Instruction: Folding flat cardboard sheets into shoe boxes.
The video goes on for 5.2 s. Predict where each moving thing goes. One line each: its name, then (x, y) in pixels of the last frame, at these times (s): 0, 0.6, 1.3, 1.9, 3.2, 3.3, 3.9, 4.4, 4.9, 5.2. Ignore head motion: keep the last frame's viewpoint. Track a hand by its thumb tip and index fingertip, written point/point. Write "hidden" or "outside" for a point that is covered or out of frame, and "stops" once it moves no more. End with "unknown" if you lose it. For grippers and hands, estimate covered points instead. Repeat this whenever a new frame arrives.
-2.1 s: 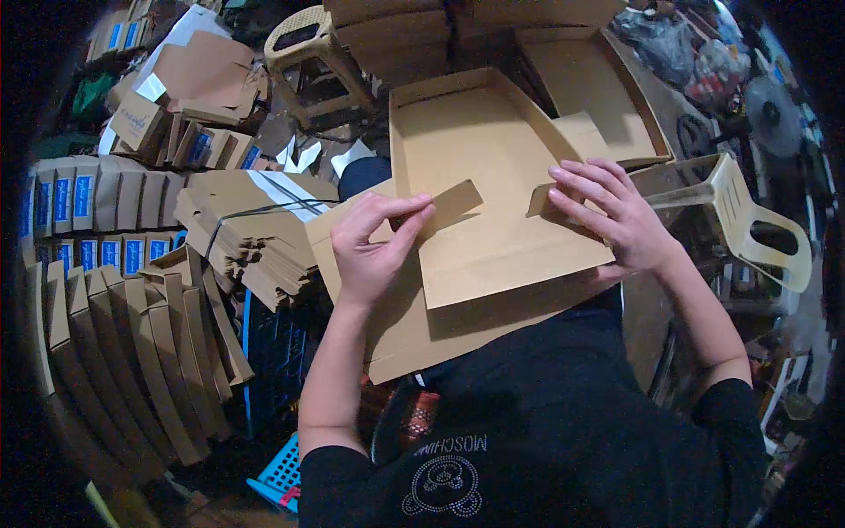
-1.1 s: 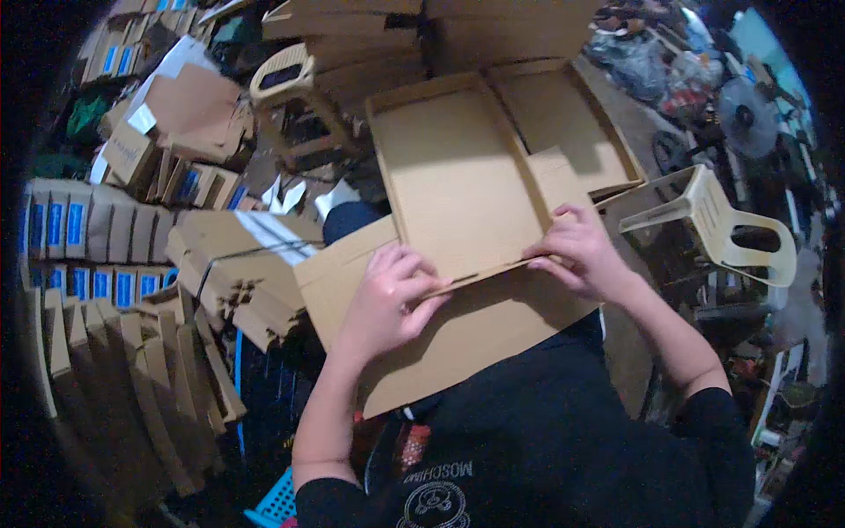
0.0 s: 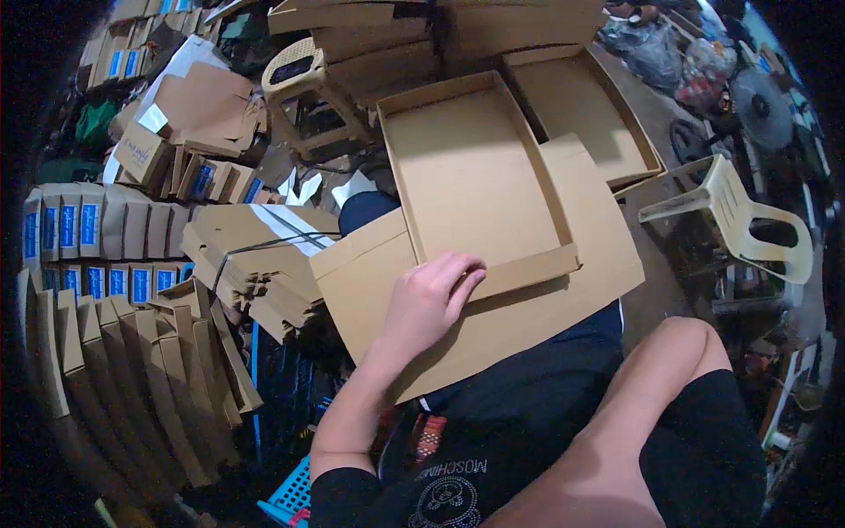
folded cardboard box tray: (473, 185) (468, 183) (468, 184) (467, 184) (469, 180) (475, 182) (465, 182) (456, 187) (449, 183) (451, 180)
left hand: (478, 275)/(472, 268) (480, 273)/(473, 265) (487, 300)/(479, 282) (495, 298)/(467, 294) (479, 296)/(460, 287) (475, 291)/(457, 281) (473, 294)/(449, 284) (478, 296)/(447, 289) (464, 287)/(438, 280) (458, 283)/(431, 274)
right hand: outside (517, 347)/(497, 316) (547, 280)/(527, 258) (561, 272)/(547, 232) (558, 259)/(550, 214) (560, 258)/(562, 195) (571, 240)/(568, 206) (603, 158)/(591, 119) (530, 218)/(529, 186) (525, 221)/(516, 197)

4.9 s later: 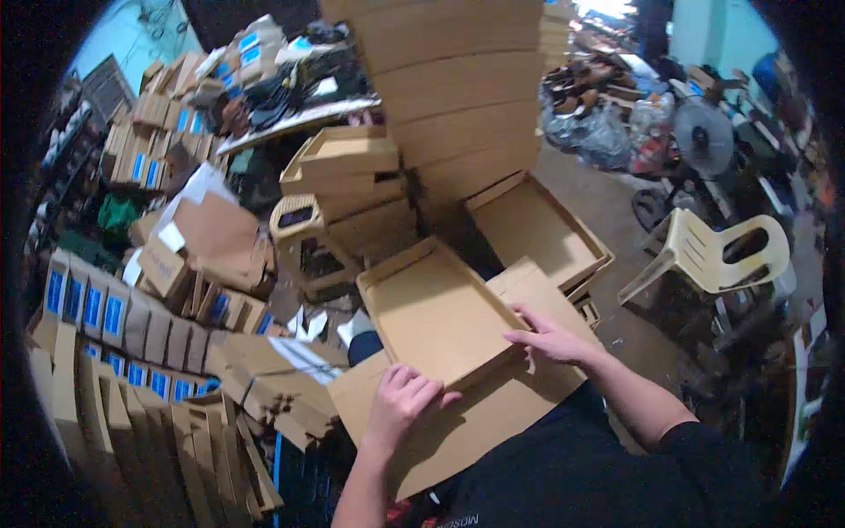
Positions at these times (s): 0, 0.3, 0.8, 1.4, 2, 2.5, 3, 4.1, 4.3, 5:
folded cardboard box tray: (436, 314) (434, 310) (421, 316) (624, 221) (616, 217) (545, 247) (396, 265) (362, 321) stops
creased cardboard box blank: (482, 403) (482, 403) (482, 403) (482, 403) (482, 403) (482, 403) (482, 403) (482, 403) (482, 403) (474, 363)
left hand: (455, 394)/(433, 391) (451, 392)/(428, 387) (446, 391)/(412, 393) (418, 369)/(387, 334) (432, 353)/(399, 335) (448, 345)/(418, 329) (452, 341)/(417, 313) (455, 342)/(424, 327) (450, 346)/(421, 326) (431, 355)/(404, 334)
right hand: (504, 331)/(503, 305) (501, 335)/(495, 316) (491, 350)/(486, 335) (714, 247)/(692, 238) (695, 246)/(682, 231) (634, 234)/(625, 215) (464, 236)/(450, 217) (394, 284)/(404, 275) (447, 281)/(442, 263) (561, 274)/(566, 248)

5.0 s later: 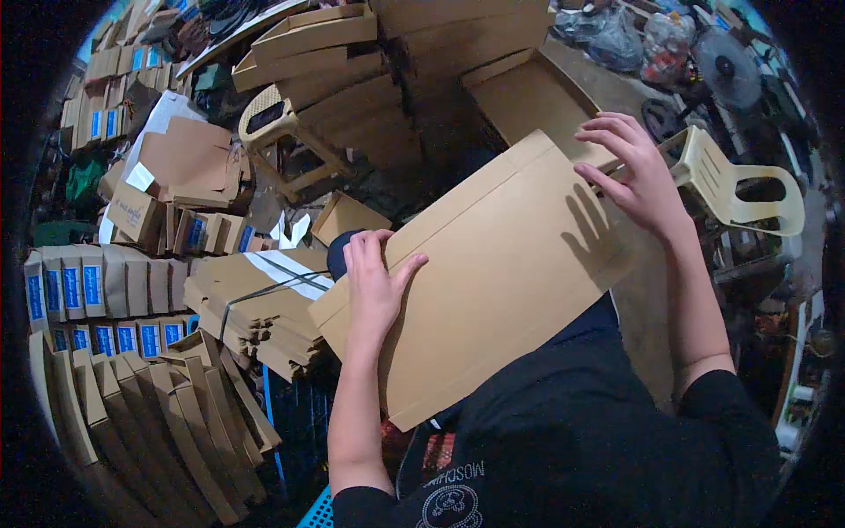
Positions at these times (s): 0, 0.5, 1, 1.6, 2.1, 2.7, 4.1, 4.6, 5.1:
creased cardboard box blank: (475, 271) (467, 281) (465, 277) (474, 284) (467, 274) (478, 270) (386, 172) (441, 226) (463, 225)
left hand: (423, 258)/(389, 235) (419, 261)/(384, 233) (417, 272)/(384, 237) (426, 307)/(401, 264) (412, 274)/(374, 230) (411, 265)/(376, 233) (440, 283)/(451, 270) (476, 276)/(502, 282) (450, 301)/(445, 277)
right hand: (580, 167)/(586, 138) (507, 187)/(492, 142) (503, 211)/(493, 163) (581, 193)/(589, 94) (600, 227)/(603, 177) (608, 240)/(613, 203) (593, 99)/(590, 66) (540, 272)/(516, 247) (540, 265)/(528, 250)

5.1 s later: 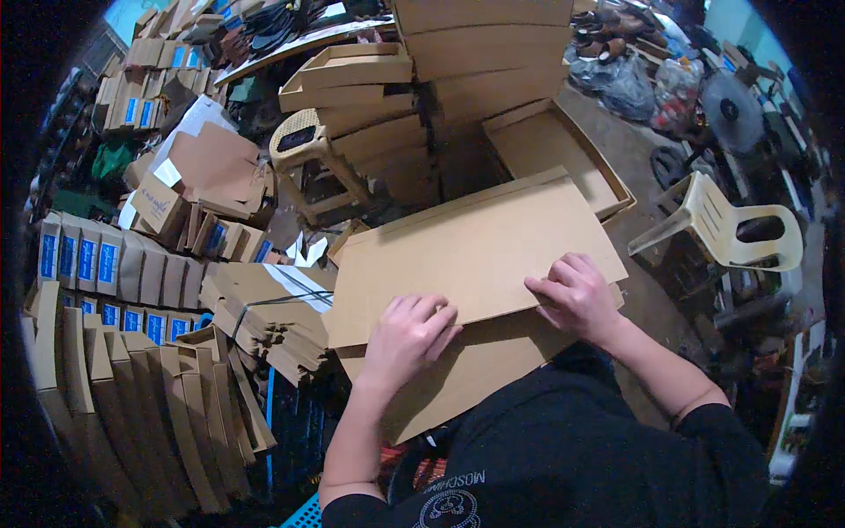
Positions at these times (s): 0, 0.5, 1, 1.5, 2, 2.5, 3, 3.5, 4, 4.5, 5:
creased cardboard box blank: (475, 257) (465, 252) (455, 252) (454, 259) (466, 260) (422, 244) (457, 209) (462, 251) (444, 249) (445, 260) (399, 142)
left hand: (458, 323)/(455, 300) (455, 313)/(450, 304) (459, 300)/(450, 300) (475, 322)/(483, 300) (360, 314)/(334, 289) (304, 295)/(281, 266) (380, 418)/(322, 358) (433, 324)/(443, 296) (446, 315)/(441, 307) (454, 327)/(451, 311) (182, 342)/(188, 300)
right hand: (542, 297)/(532, 282) (527, 300)/(526, 291) (518, 294)/(531, 288) (516, 315)/(519, 291) (584, 204)/(587, 167) (521, 205)/(510, 189) (497, 255)/(461, 242) (514, 283)/(492, 267) (518, 287)/(514, 273) (500, 293)/(479, 282) (545, 155)/(538, 148)

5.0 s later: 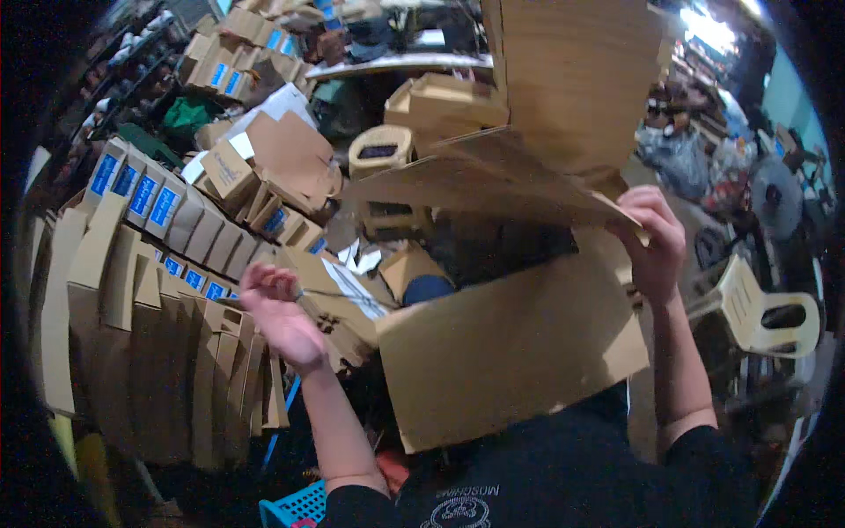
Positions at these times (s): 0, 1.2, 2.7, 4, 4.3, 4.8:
creased cardboard box blank: (495, 182) (514, 355) (515, 292) (507, 267) (504, 269) (511, 266)
left hand: (239, 302)/(255, 265) (422, 360)/(414, 350) (477, 351)/(481, 348) (500, 357)/(485, 349) (499, 330)/(483, 326) (503, 334)/(500, 321)
right hand: (612, 220)/(607, 213) (626, 301)/(618, 307) (568, 357)/(560, 330) (564, 337)/(569, 333) (556, 319)/(559, 306) (602, 306)/(600, 261)

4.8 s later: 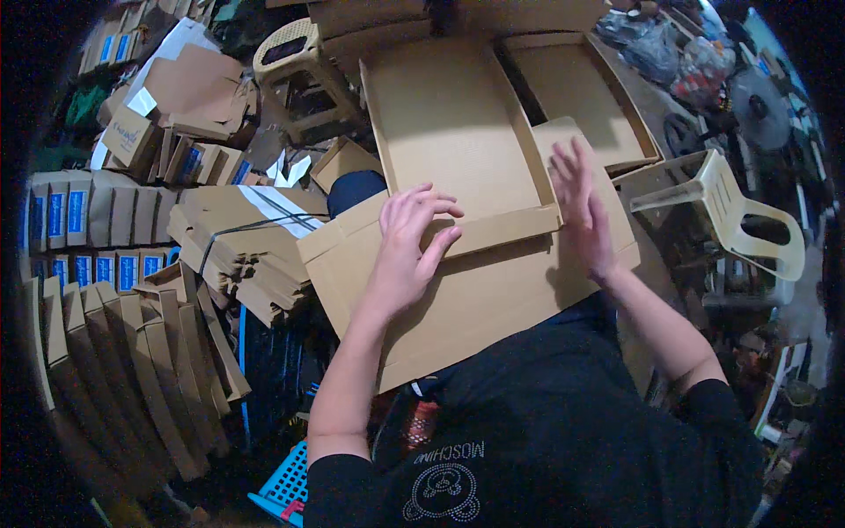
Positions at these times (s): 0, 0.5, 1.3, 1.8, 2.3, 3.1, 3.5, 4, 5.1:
creased cardboard box blank: (456, 145) (454, 147) (453, 144) (455, 146) (447, 175) (461, 194) (461, 217) (475, 208) (480, 186)
left hand: (457, 232)/(451, 217) (451, 230)/(458, 224) (462, 255)/(454, 250) (473, 263)/(439, 256) (473, 287)/(443, 229) (370, 238)/(349, 198) (386, 244)/(376, 181) (379, 254)/(391, 236) (438, 226)/(430, 214)
right hand: (583, 193)/(573, 135) (530, 239)/(532, 200) (522, 238)/(522, 232) (522, 247)/(525, 236) (566, 248)/(544, 243) (537, 246)/(517, 235) (541, 282)/(518, 268) (553, 272)/(560, 250) (579, 248)/(557, 225)

